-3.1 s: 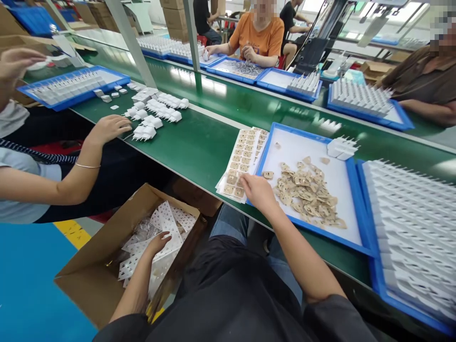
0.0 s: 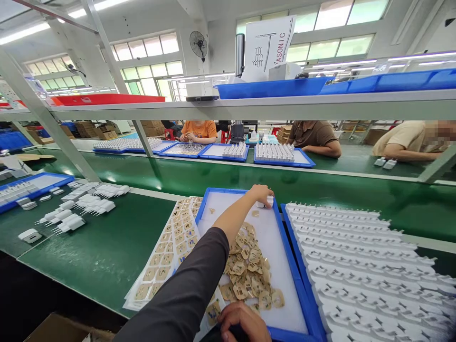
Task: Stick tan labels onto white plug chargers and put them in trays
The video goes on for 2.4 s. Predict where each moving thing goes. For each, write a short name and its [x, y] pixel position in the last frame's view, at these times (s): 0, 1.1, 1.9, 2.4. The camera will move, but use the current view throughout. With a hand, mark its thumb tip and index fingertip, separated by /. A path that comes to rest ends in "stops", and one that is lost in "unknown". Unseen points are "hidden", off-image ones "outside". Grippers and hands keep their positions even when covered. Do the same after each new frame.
bunch of white plug chargers: [266, 200] [275, 246] [259, 245] [259, 245]
white plug charger: hidden hidden [209, 295] [202, 283]
small tan label: hidden hidden [217, 319] [210, 294]
left hand: [271, 209]/[274, 198] [276, 258]/[287, 220] [209, 272]/[219, 276] [201, 299]/[209, 271]

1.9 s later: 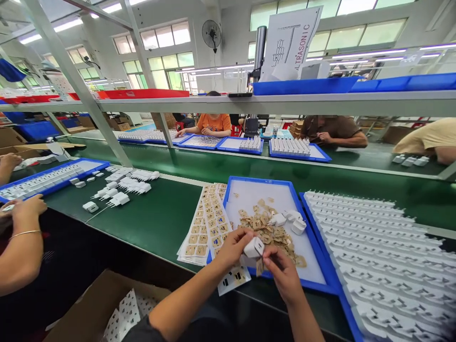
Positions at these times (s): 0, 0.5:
white plug charger: [253, 250] [244, 244]
small tan label: [260, 266] [252, 251]
left hand: [254, 234]/[258, 240] [246, 254]/[248, 237]
right hand: [265, 259]/[264, 259] [254, 247]/[254, 247]

